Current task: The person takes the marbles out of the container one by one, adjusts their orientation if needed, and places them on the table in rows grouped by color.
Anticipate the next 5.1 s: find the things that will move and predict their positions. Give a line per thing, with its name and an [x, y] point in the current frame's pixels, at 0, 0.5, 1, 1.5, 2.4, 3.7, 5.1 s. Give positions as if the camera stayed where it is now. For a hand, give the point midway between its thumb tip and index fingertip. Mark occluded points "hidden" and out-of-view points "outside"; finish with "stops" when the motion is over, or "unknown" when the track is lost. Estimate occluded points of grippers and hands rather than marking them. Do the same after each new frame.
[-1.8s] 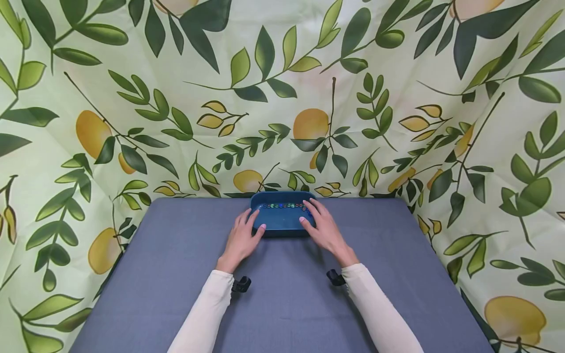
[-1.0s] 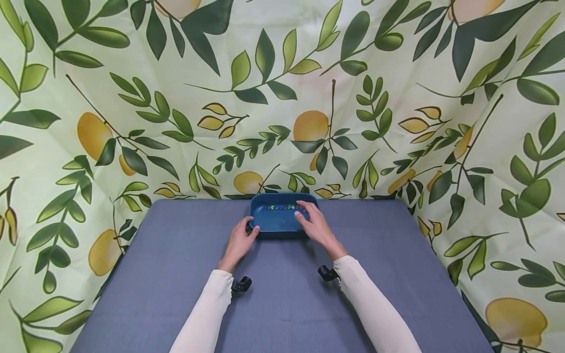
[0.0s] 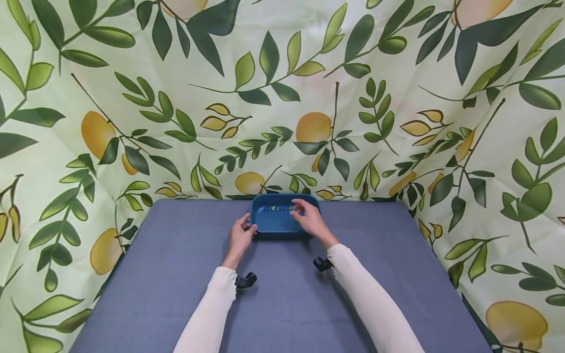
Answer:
green glass marble: hidden hidden hidden hidden [278, 211] [282, 208] [288, 240]
right hand: [294, 207] [294, 197] [287, 199] [281, 206] [279, 210] [283, 208] [289, 243]

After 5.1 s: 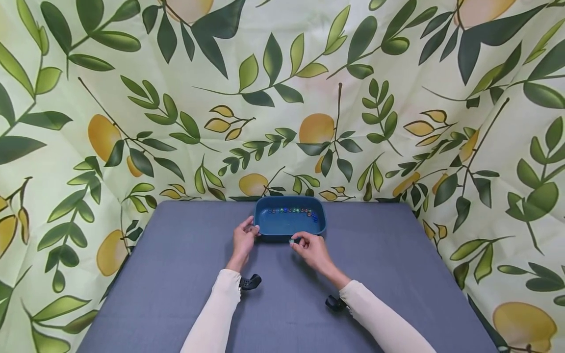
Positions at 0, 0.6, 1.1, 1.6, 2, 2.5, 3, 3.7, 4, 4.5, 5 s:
green glass marble: [292, 241] [305, 251] [308, 254] stops
right hand: [293, 244] [306, 255] [312, 257] [316, 252] [314, 236] [308, 210] [300, 202] [296, 208] stops

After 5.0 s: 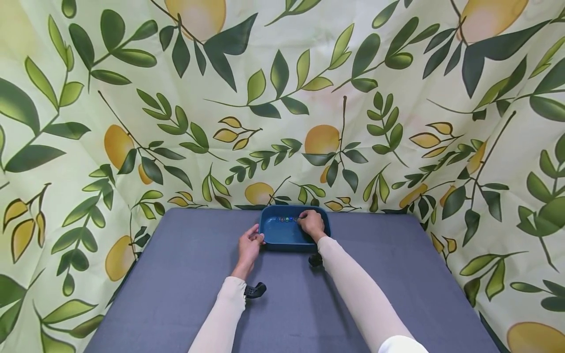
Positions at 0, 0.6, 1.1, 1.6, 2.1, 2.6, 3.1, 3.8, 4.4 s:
green glass marble: [298, 221] [304, 213] [306, 222] [307, 242] [316, 256] [321, 261] stops
right hand: [302, 220] [305, 213] [308, 223] [309, 245] [317, 259] [325, 265] [327, 267] [329, 263] [327, 239]

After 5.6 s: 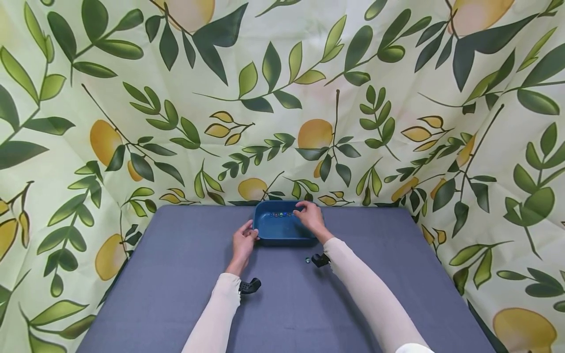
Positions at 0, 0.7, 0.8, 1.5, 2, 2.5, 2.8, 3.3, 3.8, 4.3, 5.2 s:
green glass marble: hidden hidden hidden [296, 215] [299, 215] [304, 222] [309, 231] [316, 247] [325, 253] [327, 257] [328, 258]
right hand: [297, 210] [299, 216] [299, 216] [299, 217] [300, 215] [306, 222] [311, 232] [319, 249] [328, 257] [332, 259] [332, 255]

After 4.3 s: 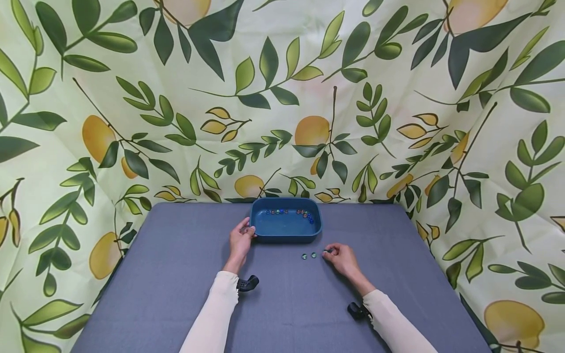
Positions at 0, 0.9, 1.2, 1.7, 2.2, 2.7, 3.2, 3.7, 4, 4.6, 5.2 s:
right hand: [328, 256] [328, 251] [329, 240] [318, 218] [298, 204] [285, 204] [280, 209] [279, 211] [279, 213] [279, 215] [288, 207]

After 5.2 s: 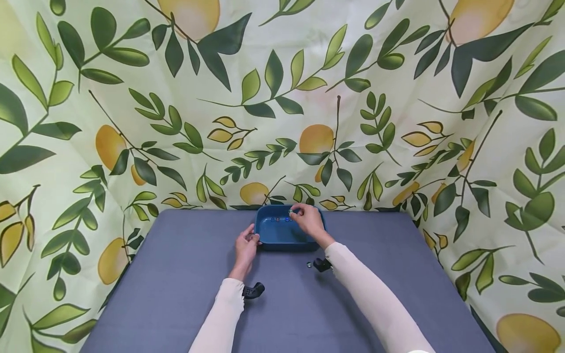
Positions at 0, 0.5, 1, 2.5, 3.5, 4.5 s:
green glass marble: [291, 214] [308, 218] [326, 234] [341, 262] stops
right hand: [293, 213] [310, 219] [330, 236] [345, 264] [345, 245] [307, 219]

